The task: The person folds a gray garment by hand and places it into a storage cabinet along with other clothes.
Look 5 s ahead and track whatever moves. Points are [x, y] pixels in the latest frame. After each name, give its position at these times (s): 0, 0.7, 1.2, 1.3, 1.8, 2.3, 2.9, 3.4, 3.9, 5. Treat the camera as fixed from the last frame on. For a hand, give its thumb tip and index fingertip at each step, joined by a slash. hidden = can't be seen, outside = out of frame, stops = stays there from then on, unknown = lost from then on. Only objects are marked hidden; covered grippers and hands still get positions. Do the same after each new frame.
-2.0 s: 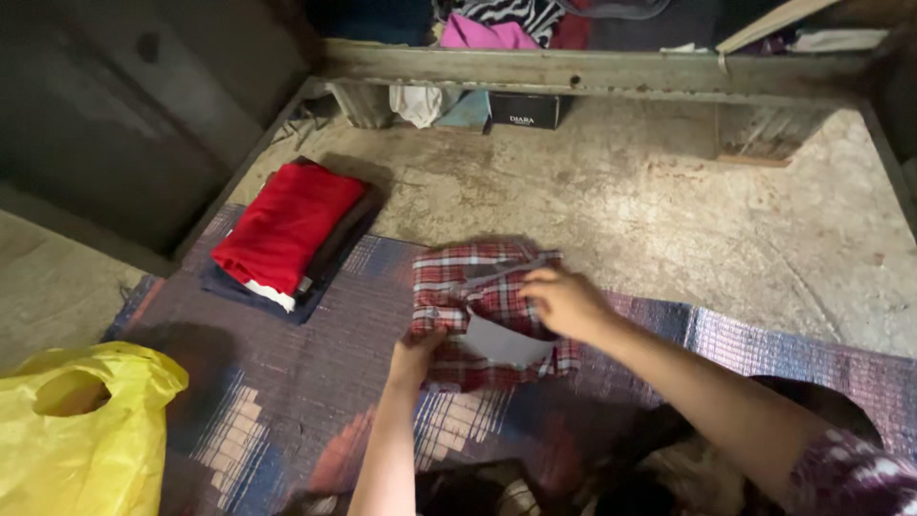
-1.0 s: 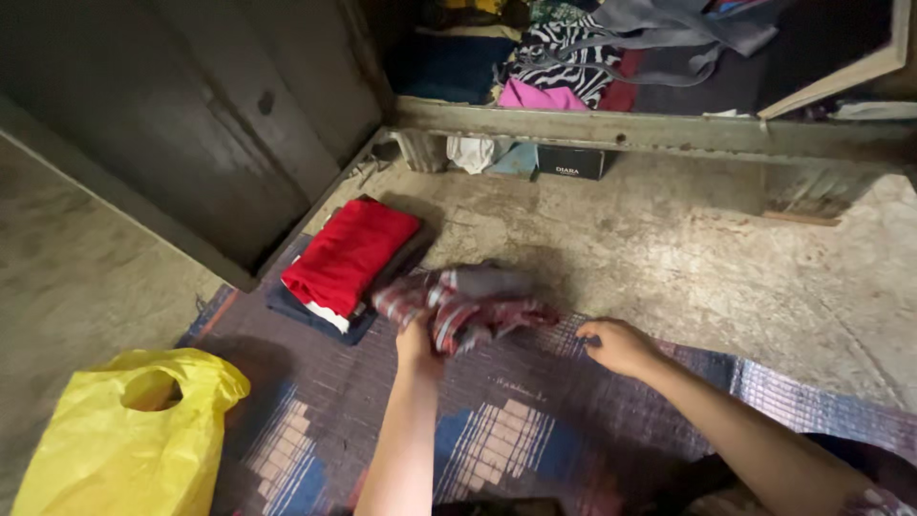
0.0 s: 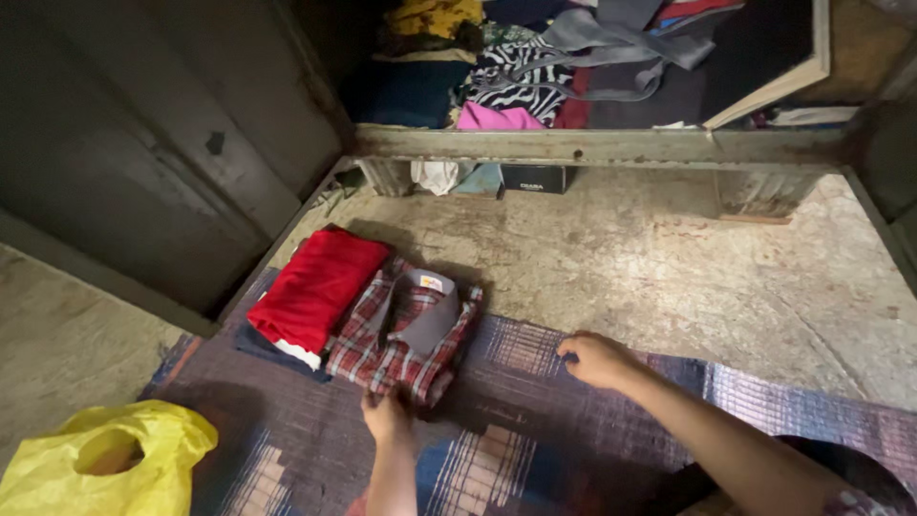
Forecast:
red plaid shirt with gray collar: [405, 333] [406, 311] stops
left hand: [391, 376]/[365, 373] [483, 269]/[440, 239] [542, 316]/[518, 288] [522, 313]/[498, 285] [557, 209]/[524, 143] [516, 212]/[485, 150] [464, 294]/[447, 256] unknown
right hand: [569, 366]/[560, 354] [554, 353]/[566, 322] [563, 320]/[566, 295] [555, 325]/[563, 296] [697, 188]/[739, 122] [663, 192]/[697, 121] [648, 124]/[661, 83] [573, 174]/[582, 123] [565, 186]/[580, 130] [625, 98]/[623, 84]

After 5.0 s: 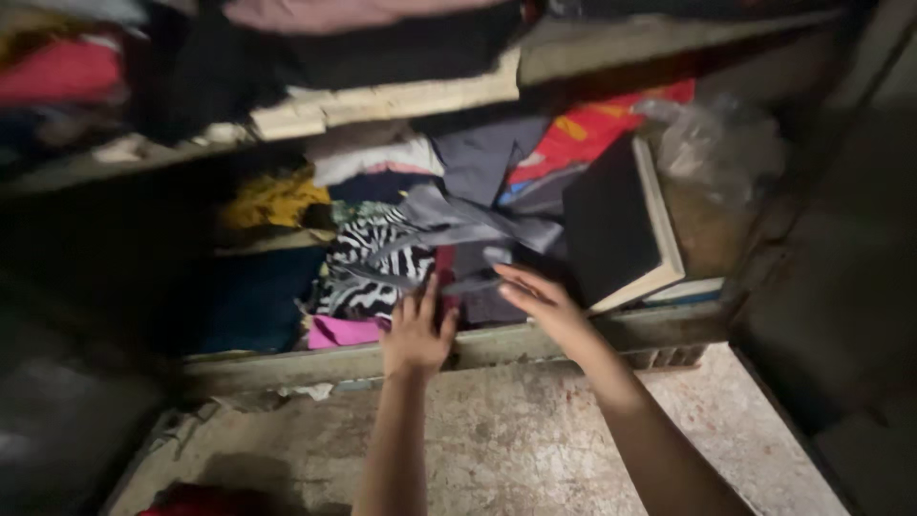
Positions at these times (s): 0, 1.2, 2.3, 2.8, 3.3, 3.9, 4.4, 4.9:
gray necktie: [466, 232] [453, 502] outside outside outside outside outside outside
left hand: [453, 312]/[433, 275] outside outside outside outside outside outside outside
right hand: [501, 297]/[497, 272] [564, 428]/[547, 410] outside outside outside outside outside outside

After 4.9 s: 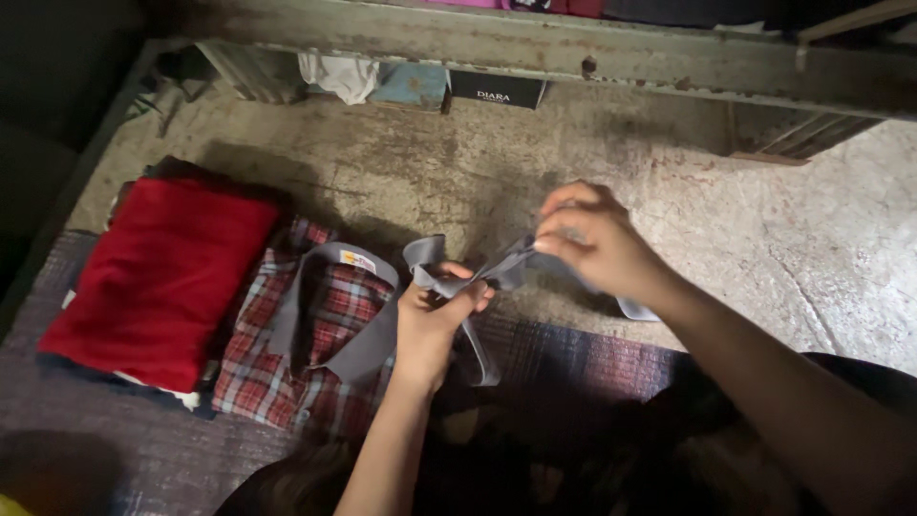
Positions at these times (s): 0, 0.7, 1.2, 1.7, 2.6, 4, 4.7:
gray necktie: [494, 272] [494, 303] [488, 320] [505, 321] [500, 296] [508, 289] [509, 325]
left hand: [476, 288]/[469, 277] [477, 282]/[483, 277] [389, 262]/[403, 299] [484, 301]/[486, 304] [472, 290]/[480, 292] [500, 299]/[487, 259] [485, 310]/[501, 282]
right hand: [539, 253]/[541, 248] [512, 321]/[500, 292] [522, 328]/[505, 309] [523, 339]/[499, 303] [511, 314]/[509, 308] [515, 304]/[521, 304] [521, 319]/[513, 314]

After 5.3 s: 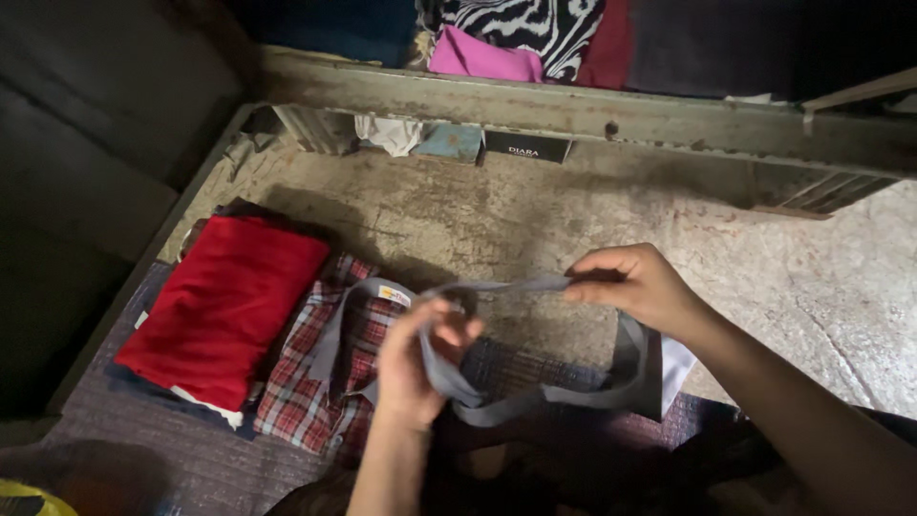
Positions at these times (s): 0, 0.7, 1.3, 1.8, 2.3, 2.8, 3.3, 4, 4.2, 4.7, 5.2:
gray necktie: [537, 344] [513, 299] [531, 257] [536, 268] [520, 315] [527, 306] [556, 280] [556, 222] [548, 223] [546, 218] [552, 257]
left hand: [421, 309]/[440, 316] [335, 289]/[334, 263] [286, 292]/[295, 276] [329, 299]/[327, 299] [538, 344]/[534, 338] [533, 343]/[517, 292] [450, 300]/[447, 287] [348, 303]/[316, 272] [326, 289]/[302, 270] [338, 290]/[332, 271] [346, 308]/[363, 301]
right hand: [572, 292]/[566, 285] [579, 267]/[574, 263] [624, 221]/[617, 225] [604, 245]/[590, 247] [551, 294]/[531, 277] [542, 328]/[529, 326] [580, 271]/[594, 284] [691, 170]/[696, 196] [675, 182]/[677, 204] [651, 206]/[640, 207] [682, 175]/[672, 191]

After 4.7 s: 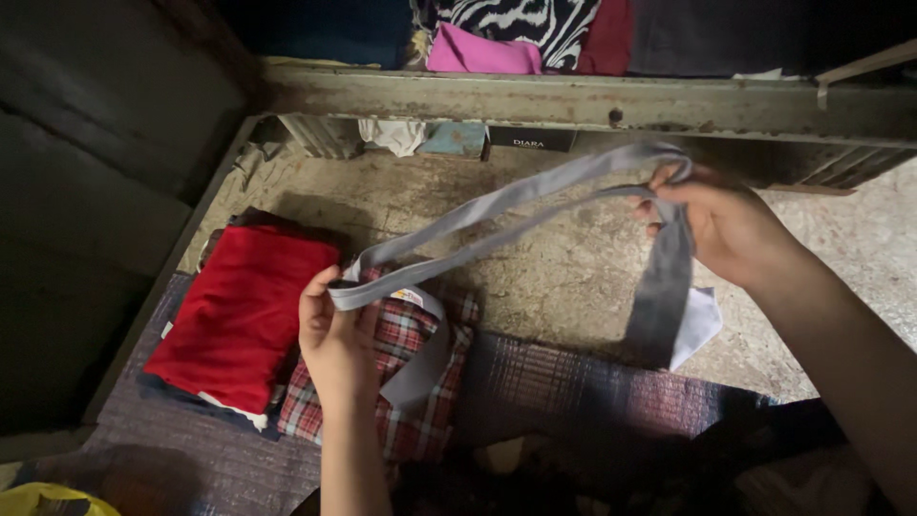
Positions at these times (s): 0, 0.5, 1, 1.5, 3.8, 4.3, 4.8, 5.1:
gray necktie: [552, 208] [559, 248] [555, 219] [551, 238] [344, 268] [575, 154] [589, 133] [463, 263]
left hand: [344, 290]/[337, 272] [353, 308]/[369, 300] [352, 320]/[323, 246] [336, 289]/[359, 289] [329, 290]/[347, 293] [564, 176]/[518, 165] [581, 200]/[521, 123] [311, 179]/[340, 119]
right hand: [662, 190]/[651, 192] [696, 155]/[685, 173] [687, 160]/[677, 181] [683, 165]/[671, 184] [736, 143]/[720, 123] [607, 150]/[591, 113] [621, 118]/[581, 80] [461, 217]/[436, 142]

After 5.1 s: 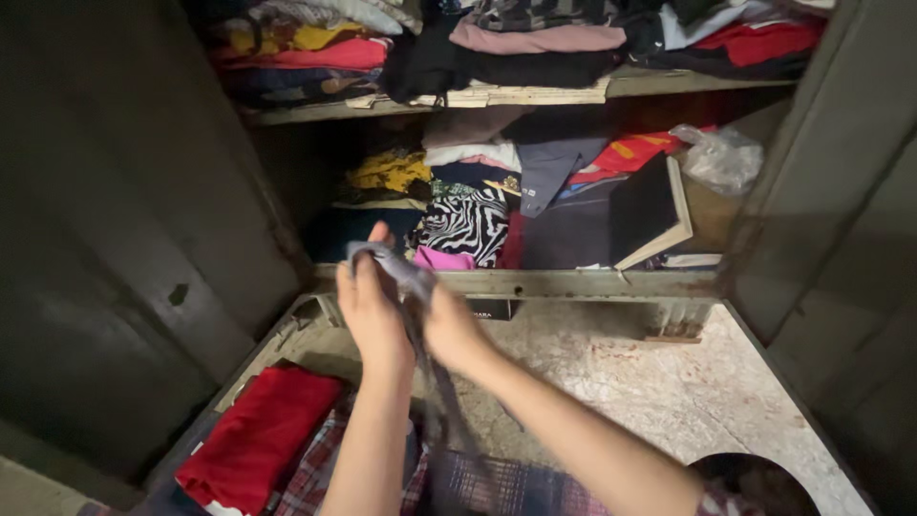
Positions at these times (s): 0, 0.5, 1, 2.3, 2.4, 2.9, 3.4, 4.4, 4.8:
gray necktie: [415, 308] [404, 360] [432, 333] [483, 340] [462, 326] [442, 321] [375, 430] [373, 440] [382, 434]
left hand: [367, 257]/[376, 245] [338, 257]/[361, 282] [367, 252]/[389, 268] [472, 351]/[451, 345] [445, 326]/[435, 348] [474, 321]/[480, 319] [366, 452]/[348, 443] [386, 453]/[371, 427] [369, 448]/[376, 418]
right hand: [419, 299]/[409, 268] [421, 297]/[384, 311] [442, 357]/[424, 357] [465, 323]/[476, 337] [476, 316]/[466, 311] [472, 336]/[469, 319] [498, 317]/[494, 310] [506, 343]/[501, 337] [502, 340]/[499, 338]

